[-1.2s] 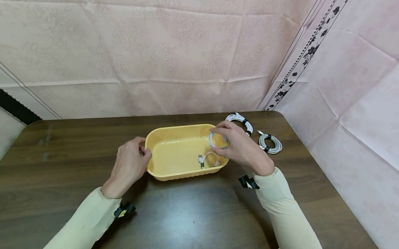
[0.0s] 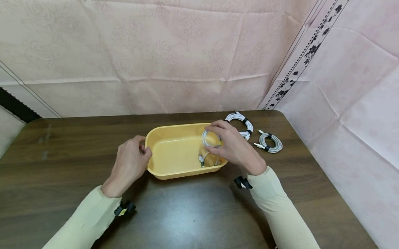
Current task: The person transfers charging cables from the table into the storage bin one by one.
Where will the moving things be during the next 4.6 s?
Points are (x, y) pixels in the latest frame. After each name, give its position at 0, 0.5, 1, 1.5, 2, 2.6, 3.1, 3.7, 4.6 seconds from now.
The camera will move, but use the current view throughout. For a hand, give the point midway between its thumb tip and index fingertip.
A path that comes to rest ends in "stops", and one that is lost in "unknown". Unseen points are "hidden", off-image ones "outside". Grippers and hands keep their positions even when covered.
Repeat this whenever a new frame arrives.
small white coiled cable: (212, 138) (211, 138) (211, 137) (209, 135) (209, 134) (207, 133) (207, 134) (206, 134) (204, 136)

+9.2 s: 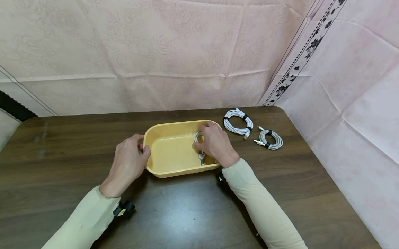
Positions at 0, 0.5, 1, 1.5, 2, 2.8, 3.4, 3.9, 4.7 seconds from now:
right hand: (195, 140) (195, 140) (195, 141) (195, 142) (196, 141) (198, 134) (199, 131) (202, 129) (206, 127)

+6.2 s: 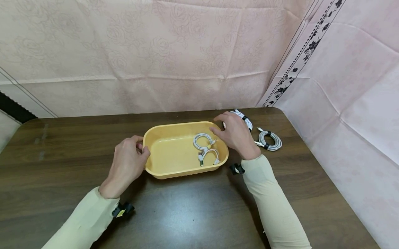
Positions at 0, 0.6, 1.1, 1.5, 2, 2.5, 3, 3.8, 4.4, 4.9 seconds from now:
right hand: (211, 125) (214, 123) (215, 123) (218, 122) (220, 122) (222, 123) (223, 123) (224, 124) (227, 126) (227, 127)

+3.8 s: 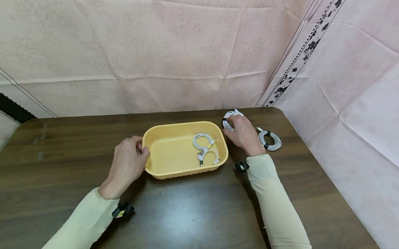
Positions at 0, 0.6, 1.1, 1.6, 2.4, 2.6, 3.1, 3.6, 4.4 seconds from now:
right hand: (224, 124) (226, 125) (227, 127) (227, 128) (229, 131) stops

